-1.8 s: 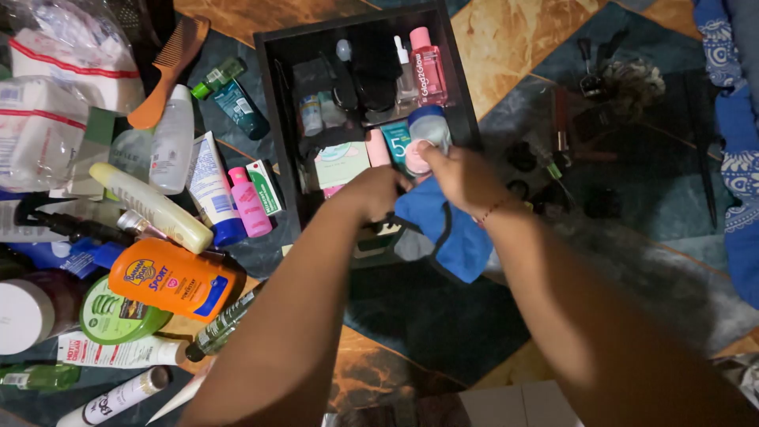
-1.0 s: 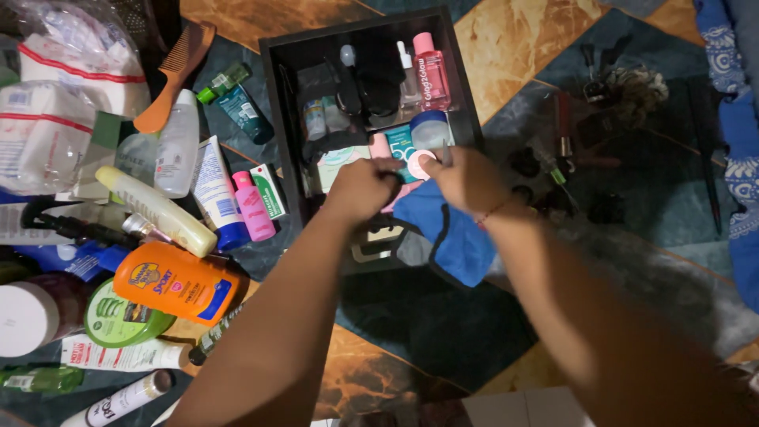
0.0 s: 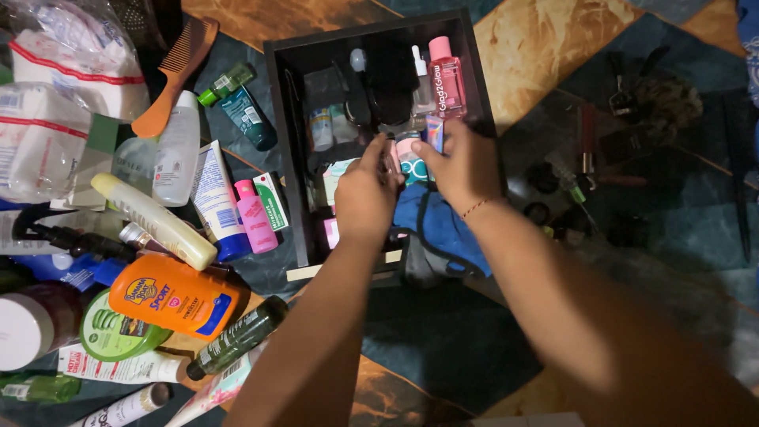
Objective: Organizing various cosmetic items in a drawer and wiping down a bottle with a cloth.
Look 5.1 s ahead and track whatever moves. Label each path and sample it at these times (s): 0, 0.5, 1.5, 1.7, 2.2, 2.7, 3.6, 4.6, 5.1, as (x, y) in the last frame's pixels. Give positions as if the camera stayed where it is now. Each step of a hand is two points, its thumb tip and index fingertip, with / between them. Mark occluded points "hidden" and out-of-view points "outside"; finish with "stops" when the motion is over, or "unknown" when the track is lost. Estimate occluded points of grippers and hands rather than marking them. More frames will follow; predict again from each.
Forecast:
blue cloth: (436, 231) (434, 234) outside outside (750, 172) stops
small clear hair clip: (388, 166) (381, 165) (367, 163) stops
bunch of black and green hair clips: (567, 223) (567, 223) (580, 235) (562, 219) (573, 218) (555, 199) (558, 154) (457, 168) (460, 170)
black claw hair clip: (624, 228) (624, 228) (624, 228) (624, 228) (624, 228) (590, 213) (626, 177) (468, 167) (475, 184)
left hand: (401, 182)/(381, 134) (376, 173)/(380, 134) (560, 241)/(585, 200) (545, 229)/(552, 198) (564, 234)/(584, 202) (555, 196)/(551, 182) (565, 146)/(564, 145) (456, 160)/(469, 164) (449, 150)/(442, 162)
right hand: (415, 148)/(433, 134) (429, 159)/(430, 146) outside outside (622, 241)/(675, 210) (576, 220)/(598, 196) (593, 185)/(599, 157) (459, 191)/(478, 148) (468, 178)/(469, 154)

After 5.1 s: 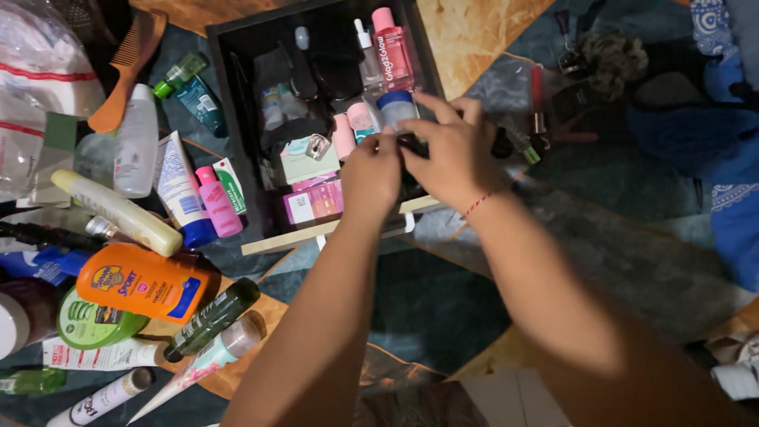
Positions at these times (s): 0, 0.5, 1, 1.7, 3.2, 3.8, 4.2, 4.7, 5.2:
bunch of black and green hair clips: (410, 147) (413, 155) (423, 156) (402, 165) (402, 165) (402, 165) hidden hidden hidden
black claw hair clip: (423, 159) (435, 173) stops
black looped hair clip: (500, 145) hidden hidden (588, 129) (599, 111) (620, 154) (556, 111) (366, 126) (386, 130)
red lip gloss tube: (537, 98) (537, 98) (537, 98) (541, 105) hidden (552, 102) (476, 88) (337, 118) (345, 118)
clear mascara with green band: (524, 147) (524, 147) (541, 154) (566, 165) hidden (539, 119) (458, 109) (325, 132) (336, 129)
pink lip cream with black cap: (578, 138) (578, 138) (578, 138) hidden (583, 133) (606, 147) (527, 109) (340, 118) (353, 114)
left hand: (387, 127)/(387, 140) (420, 166)/(401, 140) (424, 147)/(407, 134) (546, 146)/(535, 116) (564, 106)/(532, 90) (561, 114)/(555, 116) (486, 125)/(475, 115) (344, 142)/(326, 135) (358, 146)/(349, 134)
right hand: (405, 153)/(401, 128) (456, 155)/(453, 135) (478, 172)/(478, 135) (563, 140)/(579, 121) (576, 110)/(583, 98) (600, 162)/(611, 143) (521, 112)/(515, 111) (344, 138)/(354, 126) (365, 132)/(373, 113)

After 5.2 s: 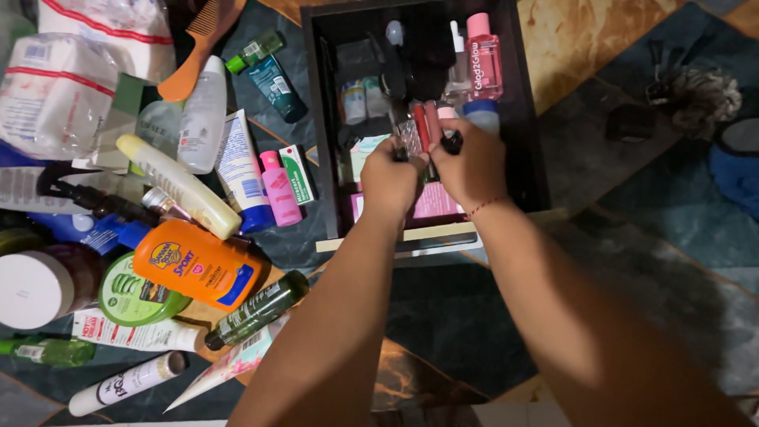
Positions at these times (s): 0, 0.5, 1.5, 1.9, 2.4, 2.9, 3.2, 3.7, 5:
black looped hair clip: (452, 142) (458, 140) (498, 121) (572, 148) (574, 160) (560, 162) (539, 162) (541, 137) (408, 165)
clear mascara with green band: (408, 136) (418, 134) (425, 150) stops
left hand: (425, 156)/(415, 141) (431, 149)/(407, 149) (416, 141)/(413, 129) (508, 168)/(494, 160) (524, 153)/(511, 143) (521, 166)/(510, 148) (469, 134)/(475, 122) (486, 186)/(503, 159) (390, 167)/(389, 150)
right hand: (432, 142)/(443, 125) (438, 140)/(452, 130) (484, 114)/(492, 96) (540, 149)/(559, 138) (544, 154)/(565, 145) (536, 157)/(549, 143) (513, 165)/(520, 154) (516, 141)/(515, 120) (420, 152)/(425, 147)

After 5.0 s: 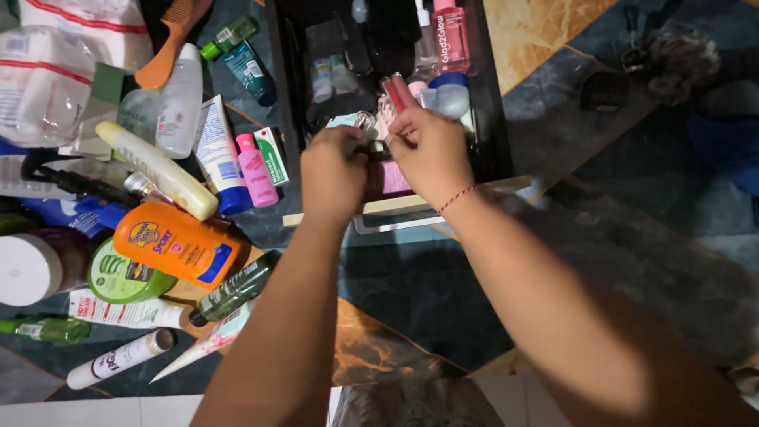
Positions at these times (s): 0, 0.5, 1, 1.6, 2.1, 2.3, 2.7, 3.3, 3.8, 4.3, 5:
black brow compact: (605, 91) hidden hidden (596, 78) (591, 37) (550, 47) (404, 100) (356, 152) (349, 141) (359, 149) (334, 146)
patterned scrunchie: (682, 64) (682, 64) (712, 80) (662, 128) (609, 98) (585, 103) (546, 110) (470, 125) (450, 136) (434, 146) (414, 93)
eyelash curler with black handles: (636, 42) (636, 42) (636, 42) (636, 42) (598, 79) (616, 88) (554, 95) (442, 106) (438, 107) (428, 120) (411, 69)
left hand: (359, 152)/(357, 135) (434, 136)/(453, 101) (654, 155)/(679, 74) (620, 99)/(604, 62) (616, 19)/(600, 29) (571, 47)/(553, 34) (427, 104)/(403, 80) (360, 164)/(350, 137) (342, 152)/(328, 116) (347, 155)/(341, 137) (351, 151)/(335, 138)
right hand: (389, 135)/(394, 130) (522, 104)/(532, 78) (633, 150)/(700, 84) (686, 107)/(675, 119) (591, 116)/(612, 86) (654, 105)/(660, 92) (680, 168)/(689, 152) (440, 137)/(456, 111) (426, 132)/(444, 116) (411, 153)/(429, 130) (381, 88)/(410, 70)

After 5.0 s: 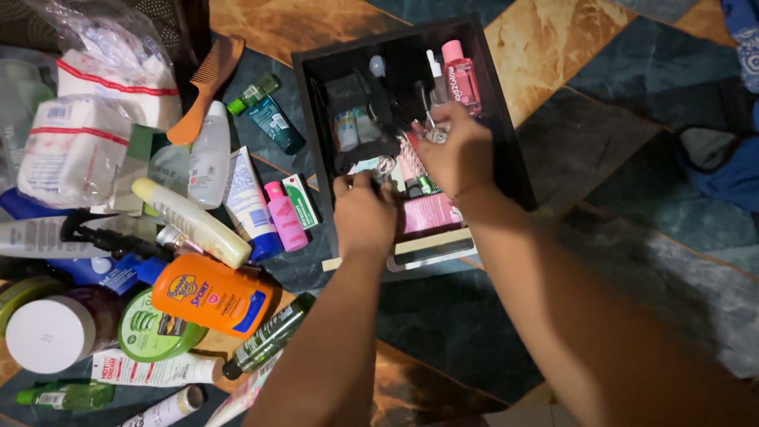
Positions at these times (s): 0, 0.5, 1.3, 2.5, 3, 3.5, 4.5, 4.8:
black drawer with white handle: (412, 145) (412, 145) (412, 145) (412, 145) (412, 145) (412, 145) (412, 145) (394, 139)
blue cloth: (723, 166) (723, 166) (723, 166) (723, 166) (723, 166) (723, 166) (572, 197) (577, 169)
black brow compact: (370, 184) (373, 174) (377, 180) hidden hidden (394, 180) stops
patterned scrunchie: (438, 134) (410, 82) (480, 124) (504, 179) (564, 201) (587, 185) (602, 191) (602, 191)
eyelash curler with black handles: (425, 113) (394, 88) hidden hidden hidden hidden hidden hidden
left hand: (385, 187)/(369, 176) (381, 188)/(367, 172) (379, 187)/(364, 169) (415, 183)/(423, 173) (423, 176)/(425, 164) (477, 213)/(494, 191) (379, 178)/(368, 140) (322, 194)/(309, 195)
right hand: (411, 132)/(436, 116) (399, 109)/(409, 93) (469, 155)/(473, 143) (447, 183)/(457, 167) (480, 194)/(492, 172) (486, 208)/(493, 196) (583, 150)/(582, 150) (480, 157)/(496, 168)

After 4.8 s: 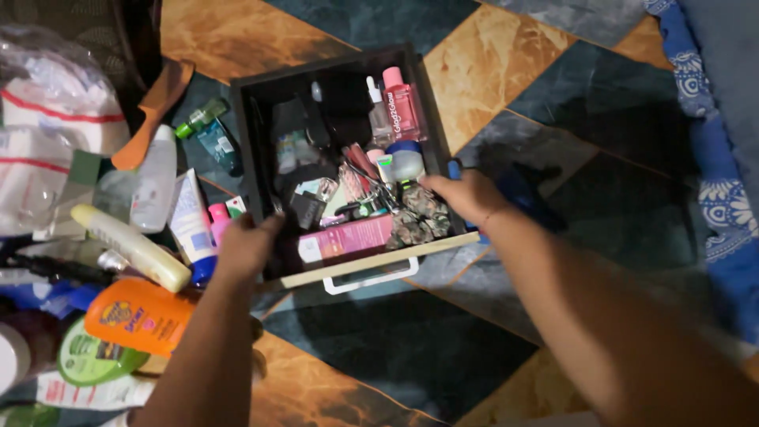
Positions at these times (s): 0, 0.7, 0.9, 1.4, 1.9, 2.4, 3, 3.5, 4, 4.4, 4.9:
black drawer with white handle: (347, 164) (405, 193) (520, 268) outside hidden hidden hidden hidden outside hidden hidden
blue cloth: (510, 196) (540, 239) (659, 408) hidden hidden hidden hidden hidden outside outside outside
left hand: (277, 214)/(267, 215) (311, 218)/(317, 211) (402, 251)/(411, 242) outside outside unknown
right hand: (425, 182)/(444, 191) (500, 248)/(514, 265) (611, 394)/(612, 405) outside unknown

